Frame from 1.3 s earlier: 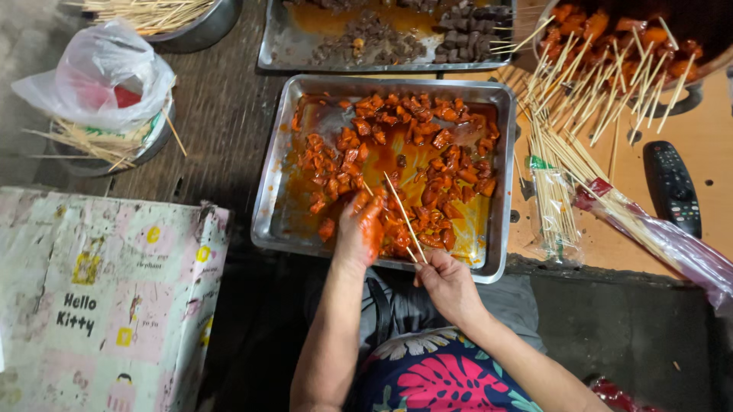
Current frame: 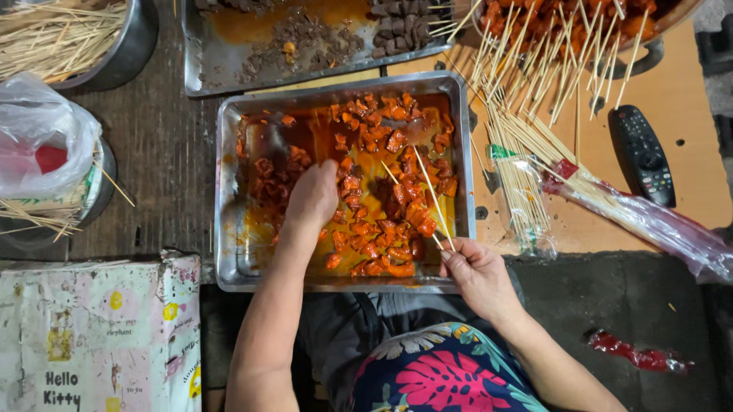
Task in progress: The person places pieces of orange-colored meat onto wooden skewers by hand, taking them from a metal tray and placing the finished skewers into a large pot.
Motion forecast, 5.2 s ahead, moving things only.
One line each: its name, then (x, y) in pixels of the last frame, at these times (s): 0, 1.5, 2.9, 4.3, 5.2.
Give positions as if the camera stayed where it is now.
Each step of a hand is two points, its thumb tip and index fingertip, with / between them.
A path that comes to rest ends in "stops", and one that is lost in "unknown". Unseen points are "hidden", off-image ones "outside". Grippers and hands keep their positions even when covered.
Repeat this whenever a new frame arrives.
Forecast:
wooden skewer loaded with orange meat: (413, 208) (369, 243) (373, 252) (408, 233) (400, 235)
wooden skewer: (434, 198) (385, 235) (387, 241) (423, 218) (414, 222)
left hand: (327, 181)/(329, 178) (324, 200)/(329, 189) (326, 210)/(333, 204) (319, 188)/(319, 172) (313, 206)/(314, 197)
right hand: (446, 253)/(439, 257) (404, 284)/(397, 291) (412, 288)/(404, 287) (439, 271)/(431, 273) (434, 273)/(429, 263)

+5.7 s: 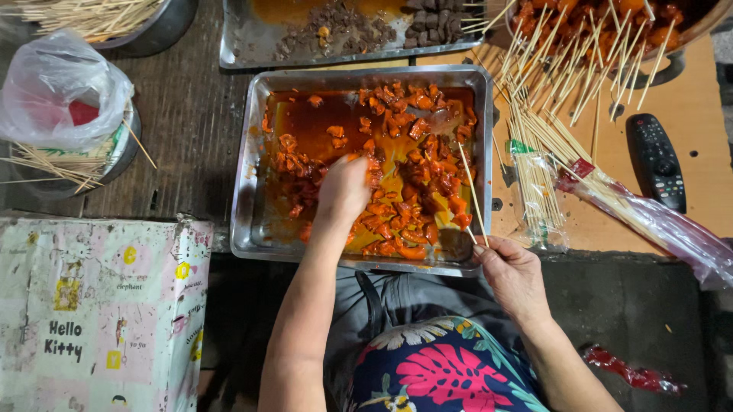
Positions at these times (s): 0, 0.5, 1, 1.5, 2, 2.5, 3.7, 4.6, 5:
wooden skewer loaded with orange meat: (455, 206) (448, 201) (446, 205) (431, 207) (431, 210) (450, 199) (417, 218) (396, 224) (400, 228)
wooden skewer: (473, 195) (472, 199) (465, 198) (454, 200) (450, 203) (474, 190) (436, 205) (412, 219) (414, 222)
left hand: (357, 184)/(359, 178) (372, 170)/(367, 158) (333, 139)/(347, 118) (335, 146)/(335, 136) (359, 174)/(361, 165) (370, 129)/(375, 117) (371, 155)/(370, 147) (352, 180)/(349, 175) (365, 184)/(361, 179)
right hand: (481, 249)/(475, 242) (478, 252)/(472, 247) (475, 253)/(467, 248) (465, 253)/(456, 250) (461, 255)/(454, 250) (479, 244)/(470, 240) (449, 258)/(440, 255) (435, 274)/(421, 268) (428, 273)/(420, 273)

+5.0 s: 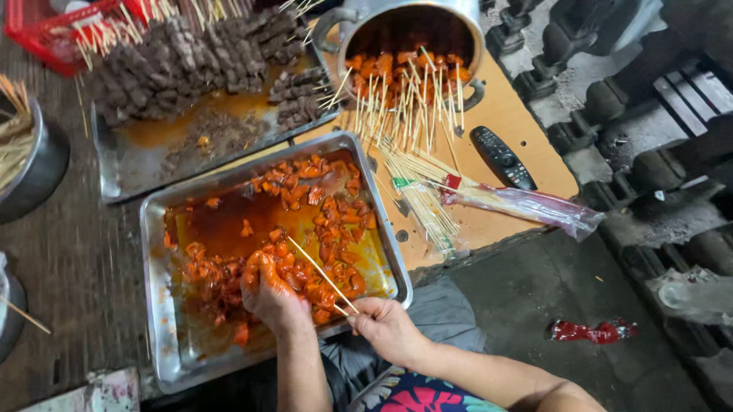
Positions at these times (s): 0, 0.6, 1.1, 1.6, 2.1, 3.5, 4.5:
wooden skewer loaded with orange meat: (312, 286) (318, 263) (394, 52) hidden hidden hidden hidden
wooden skewer: (323, 276) (330, 250) (413, 40) (411, 61) hidden (429, 228) (329, 274)
left hand: (264, 257)/(260, 253) (260, 249)/(266, 239) (257, 260)/(255, 252) (228, 281)/(220, 271) (202, 271)/(166, 261) (336, 240)/(338, 229) (230, 259)/(217, 245)
right hand: (351, 319)/(345, 322) (363, 293)/(357, 300) (412, 86)/(409, 89) (399, 110)/(394, 104) (360, 247)/(325, 251) (433, 270)/(421, 269) (368, 310)/(357, 308)

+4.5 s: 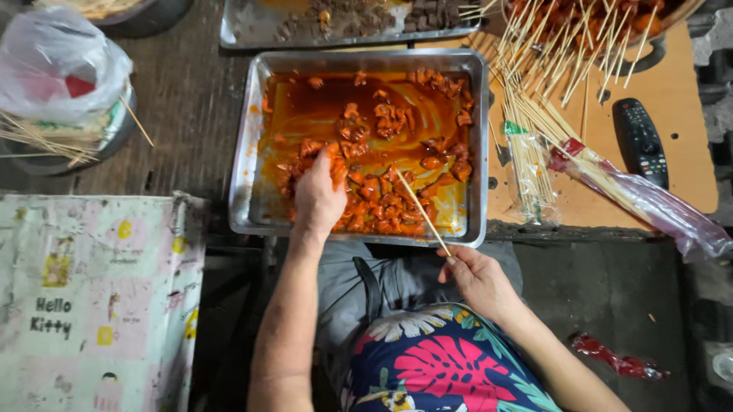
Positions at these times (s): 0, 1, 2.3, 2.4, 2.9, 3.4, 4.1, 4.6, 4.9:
wooden skewer: (424, 214) (385, 216) (400, 186) (418, 180) (427, 184) (399, 205) (382, 216) (383, 209) (443, 191)
orange marinated meat chunk: (336, 160) (340, 167) (409, 198) (426, 193) (435, 199) (411, 220) (390, 226) (392, 223) (453, 211)
left hand: (341, 166)/(335, 148) (340, 163)/(344, 155) (377, 199)/(377, 184) (372, 189)/(371, 173) (387, 175)/(388, 167) (348, 151)/(358, 143) (349, 165)/(354, 159) (372, 191)/(376, 179) (354, 201)/(359, 187)
right hand: (451, 261)/(439, 255) (420, 256)/(406, 253) (428, 227)/(417, 234) (440, 223)/(430, 228) (448, 228)/(437, 233) (429, 249)/(417, 253) (411, 252)/(400, 255) (413, 251)/(403, 255) (461, 240)/(449, 241)

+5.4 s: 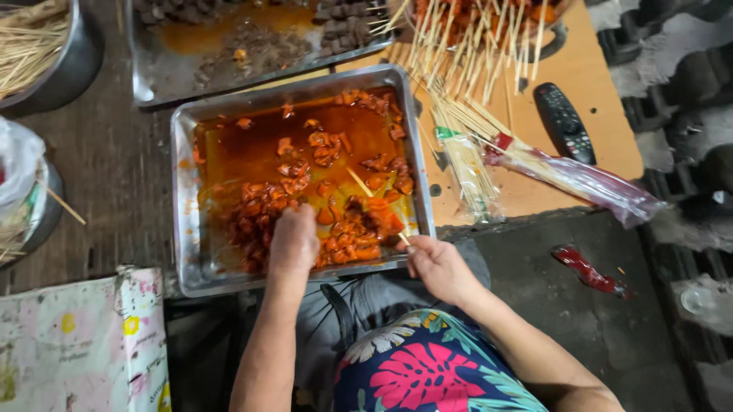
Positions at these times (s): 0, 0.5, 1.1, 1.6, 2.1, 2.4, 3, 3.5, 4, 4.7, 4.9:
wooden skewer: (378, 206) (352, 224) (349, 238) (425, 191) (411, 198) (402, 205) (365, 223) (352, 229) (344, 235) stops
orange marinated meat chunk: (392, 224) (370, 240) (361, 246) (437, 208) (424, 215) (416, 221) (382, 237) (369, 242) (360, 250) (355, 248) (354, 247)
left hand: (307, 223)/(309, 215) (290, 191)/(293, 175) (312, 208)/(316, 196) (370, 202)/(373, 187) (326, 172)/(329, 158) (326, 154)/(334, 143) (314, 172)/(316, 158) (303, 181)/(305, 170) (302, 187)/(304, 179) (315, 199)/(318, 190) (316, 203)/(318, 194)
right hand: (410, 249)/(399, 252) (393, 264)/(382, 267) (385, 270)/(375, 272) (452, 238)/(439, 240) (439, 242)/(428, 245) (432, 247)/(421, 250) (404, 261)/(393, 266) (393, 268)/(381, 272) (378, 274)/(369, 282) (374, 274)/(365, 282) (372, 273)/(363, 280)

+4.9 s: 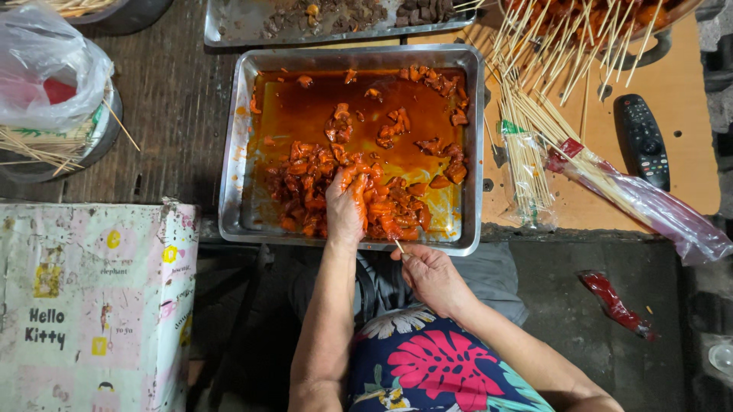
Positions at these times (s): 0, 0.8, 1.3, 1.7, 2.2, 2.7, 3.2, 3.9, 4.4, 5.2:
wooden skewer: (380, 214) (403, 192) (550, 54) outside hidden hidden hidden hidden hidden hidden
wooden skewer: hidden hidden hidden hidden hidden hidden (512, 103) (449, 236) (442, 243) (407, 229)
orange marinated meat chunk: (391, 228) (419, 213) (558, 89) hidden hidden hidden hidden hidden hidden hidden
left hand: (361, 177)/(364, 168) (326, 187)/(323, 169) (343, 203)/(340, 187) (344, 200)/(342, 184) (351, 193)/(347, 180) (303, 182)/(289, 169) (305, 188)/(294, 175) (364, 205)/(370, 197) (354, 210)/(357, 200) (347, 173)/(349, 163)
right hand: (405, 256)/(394, 261) (433, 241)/(420, 246) (573, 142)/(568, 143) (576, 11)/outside (573, 138)/(574, 131) (555, 129)/(561, 132) (526, 118)/(524, 112) (452, 252)/(447, 255) (445, 258)/(444, 265) (428, 260)/(426, 262)

